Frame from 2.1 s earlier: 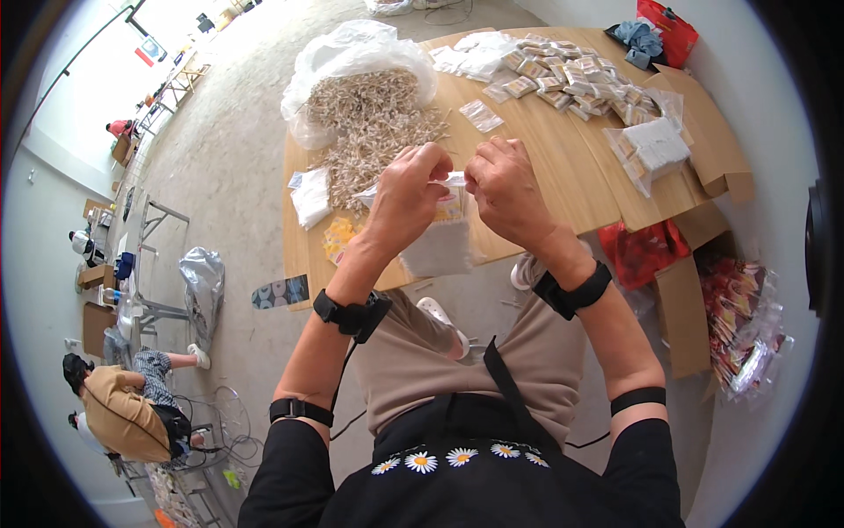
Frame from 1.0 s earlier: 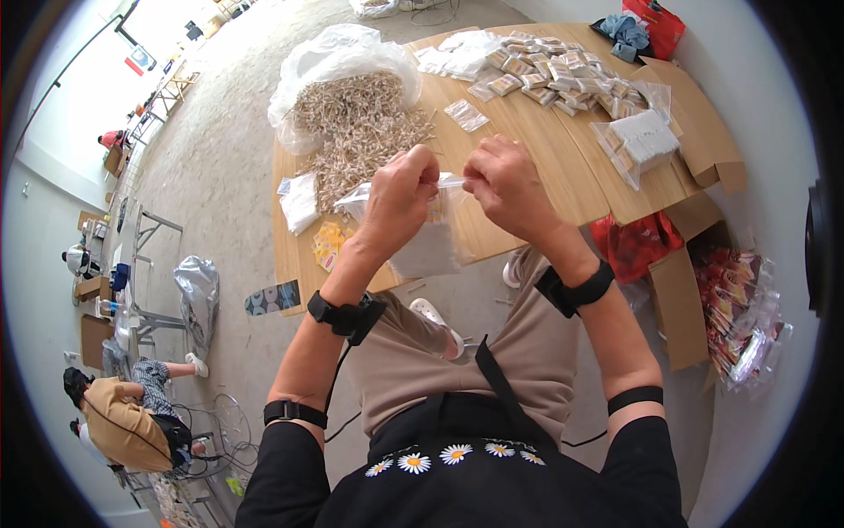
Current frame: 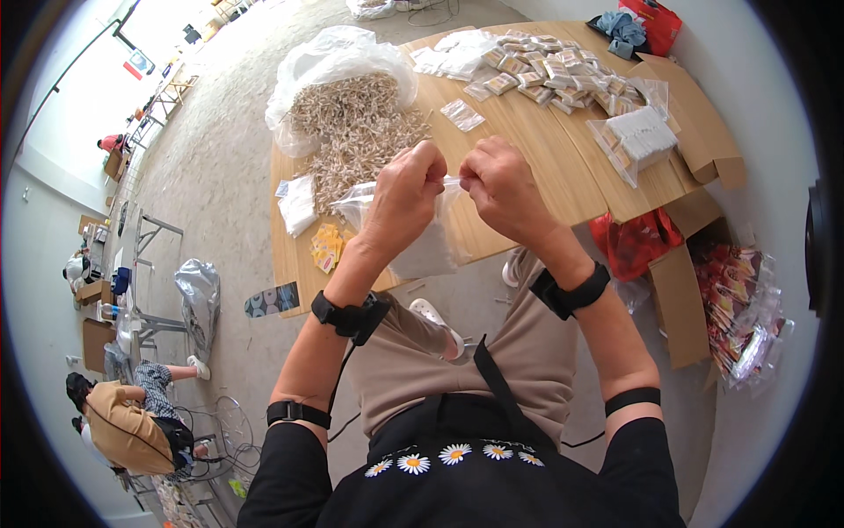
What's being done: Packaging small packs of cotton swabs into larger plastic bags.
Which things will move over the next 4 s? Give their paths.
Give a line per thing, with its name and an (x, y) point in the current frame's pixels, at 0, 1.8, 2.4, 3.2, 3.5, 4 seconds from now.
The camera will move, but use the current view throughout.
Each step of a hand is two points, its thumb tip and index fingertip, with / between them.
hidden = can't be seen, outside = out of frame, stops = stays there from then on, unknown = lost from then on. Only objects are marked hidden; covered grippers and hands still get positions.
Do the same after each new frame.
large clear bag filled with swab packs: (421, 234) (415, 232) (407, 230) (433, 205) (440, 217) (447, 227)
left hand: (435, 181)/(433, 172) (397, 188)/(396, 178) (351, 201)/(346, 194) (369, 214)/(401, 217) (399, 210)/(404, 192) (445, 228)/(434, 193)
right hand: (467, 181)/(468, 180) (472, 180)/(476, 181) (473, 178)/(478, 180) (475, 195)/(465, 190) (479, 224)/(469, 192) (440, 229)/(457, 191)

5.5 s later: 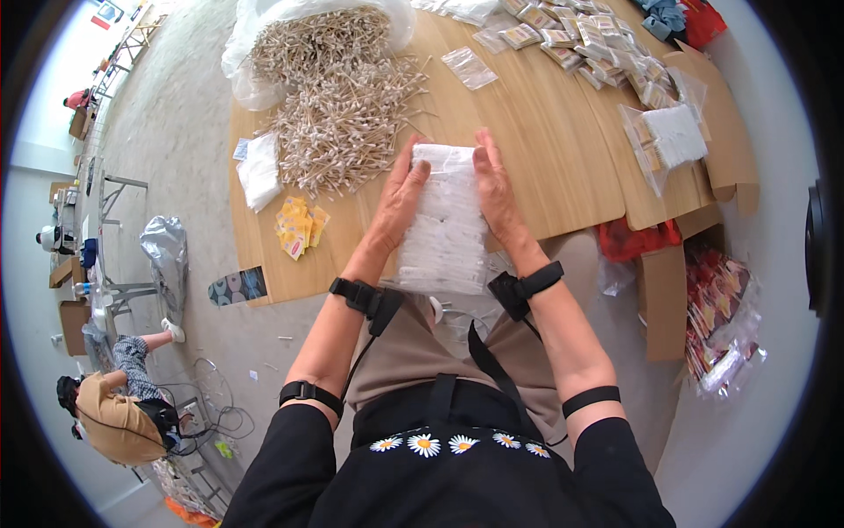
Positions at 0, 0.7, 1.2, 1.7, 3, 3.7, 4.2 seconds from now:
large clear bag filled with swab packs: (443, 218) (451, 213) (447, 211) (447, 142) (452, 175) (484, 191) (465, 201)
left hand: (427, 162)/(421, 141) (417, 191)/(408, 161) (398, 231)/(394, 203) (319, 169)/(373, 126) (431, 135)/(422, 122) (441, 143)/(432, 129) (417, 181)/(399, 166)
right hand: (480, 147)/(484, 134) (495, 163)/(503, 145) (492, 208)/(499, 178) (591, 164)/(517, 138) (440, 160)/(462, 115) (524, 223)/(553, 210) (524, 188)/(539, 161)

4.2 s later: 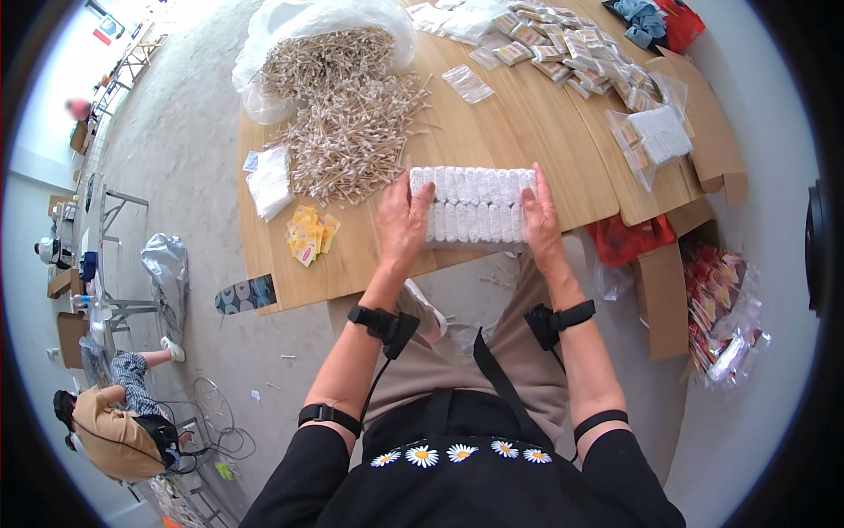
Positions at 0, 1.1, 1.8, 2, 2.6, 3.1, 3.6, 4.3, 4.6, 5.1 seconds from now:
large clear bag filled with swab packs: (472, 206) (458, 193) (459, 205) (457, 205) (456, 208) (459, 200) (520, 210) (667, 132) (669, 129) (676, 132)
left hand: (427, 188)/(408, 176) (459, 193)/(443, 151) (488, 223)/(472, 171) (474, 217)/(457, 167) (395, 202)/(403, 184) (405, 224)/(401, 208) (453, 237)/(445, 218) (444, 236)/(440, 225) stops
right hand: (526, 191)/(538, 168) (465, 198)/(471, 160) (505, 196)/(523, 165) (516, 192)/(526, 171) (508, 187)/(513, 168) (492, 201)/(508, 208) (559, 214)/(552, 208) (711, 146)/(701, 138) (703, 126)/(696, 125) (696, 157)/(666, 156)

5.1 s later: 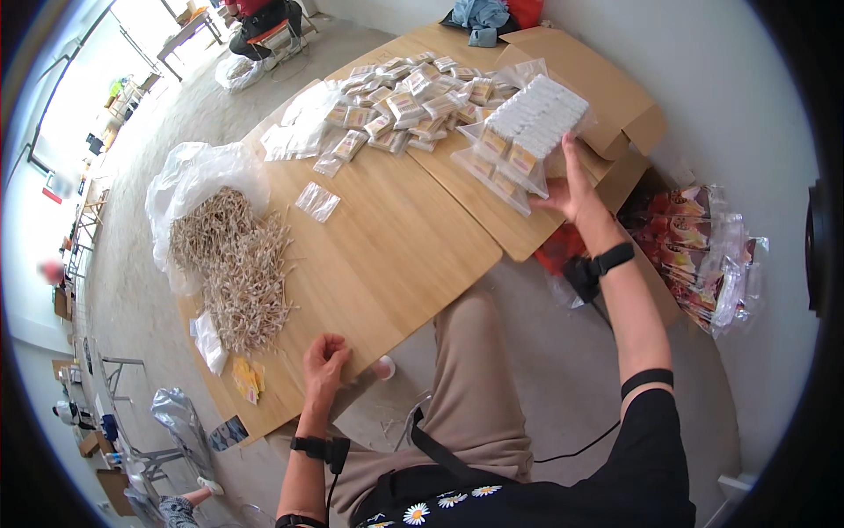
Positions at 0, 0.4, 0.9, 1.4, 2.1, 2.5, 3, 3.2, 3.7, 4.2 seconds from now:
heap of small cotton swab packs: (406, 102) (406, 102) (406, 102) (406, 102) (416, 111) (397, 123) (386, 128) stops
left hand: (348, 350)/(343, 342) (349, 352)/(344, 341) (355, 349)/(349, 338) (364, 324)/(340, 290) (365, 330)/(340, 293) (363, 325)/(339, 290) (349, 320)/(335, 287) (373, 201)/(371, 171) (493, 108)/(490, 84) (488, 109)/(485, 93)
right hand: (571, 134)/(548, 149) (519, 199)/(508, 215) (501, 168)/(502, 167) (415, 141)/(448, 106) (407, 120)/(442, 111) (362, 173)/(396, 157) (508, 208)/(517, 212) (517, 211)/(525, 211) (514, 223)/(521, 210) (517, 221)/(522, 213)

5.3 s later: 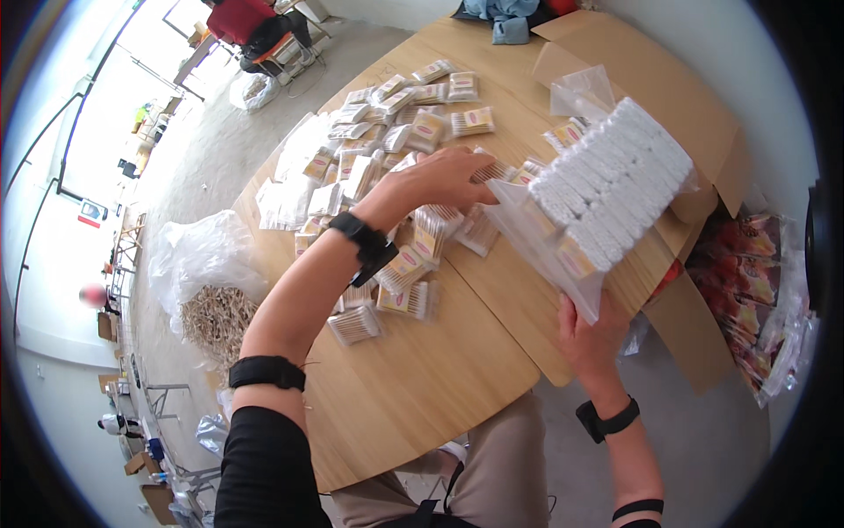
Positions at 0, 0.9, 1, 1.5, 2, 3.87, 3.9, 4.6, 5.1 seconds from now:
large empty clear plastic bag: (583, 94) (583, 94) (583, 94) (583, 94) (583, 94) (611, 81) (608, 80) outside (310, 306)
heap of small cotton swab packs: (400, 198) (415, 212) (407, 213) (402, 236) (419, 244) (409, 205) stops
left hand: (493, 199)/(490, 164) (416, 139)/(396, 128) (413, 157)/(395, 141) (413, 110)/(395, 90) (491, 90)/(468, 69) (572, 75)/(567, 67) (570, 78)/(563, 70) outside (232, 222)/(238, 213)
right hand: (565, 310)/(577, 299) (582, 311)/(588, 295) (575, 308)/(582, 292) (565, 316)/(577, 303) (568, 330)/(577, 297) (555, 296)/(564, 297) (555, 295)/(564, 297) (553, 296)/(559, 294) (555, 288)/(562, 291)

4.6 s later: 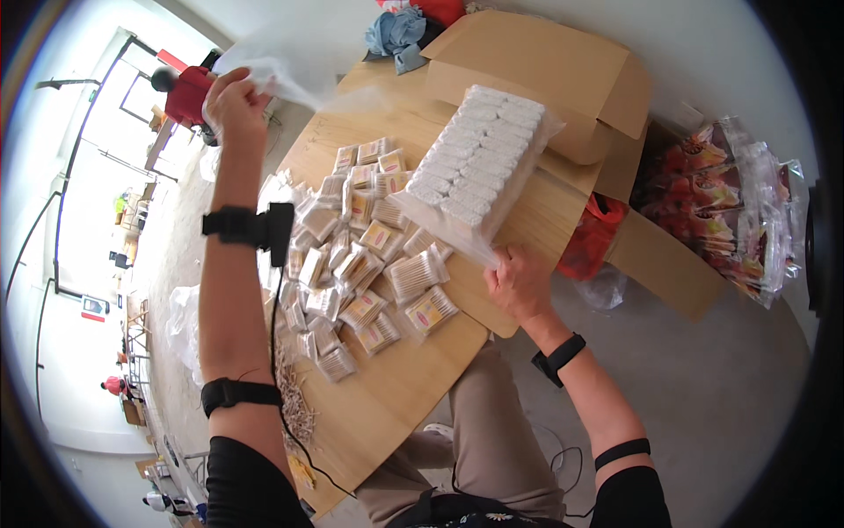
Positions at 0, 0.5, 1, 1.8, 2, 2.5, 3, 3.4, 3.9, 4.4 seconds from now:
large clear bag filled with swab packs: (479, 158) (479, 158) (479, 157) (465, 151) (461, 155) (469, 119) (468, 114) (463, 122) (459, 138) (459, 138)
large clear bag filled with swab packs: hidden hidden (473, 212) (469, 194) (467, 200) (478, 163) (476, 159) (466, 163) (468, 174) (468, 174)
large empty clear plastic bag: (293, 77) (296, 317) (308, 323) (308, 323) (308, 323) (308, 323) (308, 323) (308, 323) (308, 323) (311, 374)
left hand: (253, 88)/(253, 71) (228, 269)/(231, 262) (409, 162)/(417, 164) (453, 192)/(451, 200) (430, 185)/(433, 192) (466, 143)/(466, 153) (428, 137)/(452, 150) (437, 166)/(445, 174) (337, 417)/(325, 398) (345, 437)/(370, 422)
right hand: (491, 265)/(496, 262) (490, 258)/(499, 259) (513, 189)/(513, 179) (580, 159)/(573, 170) (549, 220)/(552, 216) (515, 137)/(540, 125) (489, 158)/(496, 99) (491, 153)/(494, 101) (394, 335)/(399, 308) (346, 365)/(349, 366)

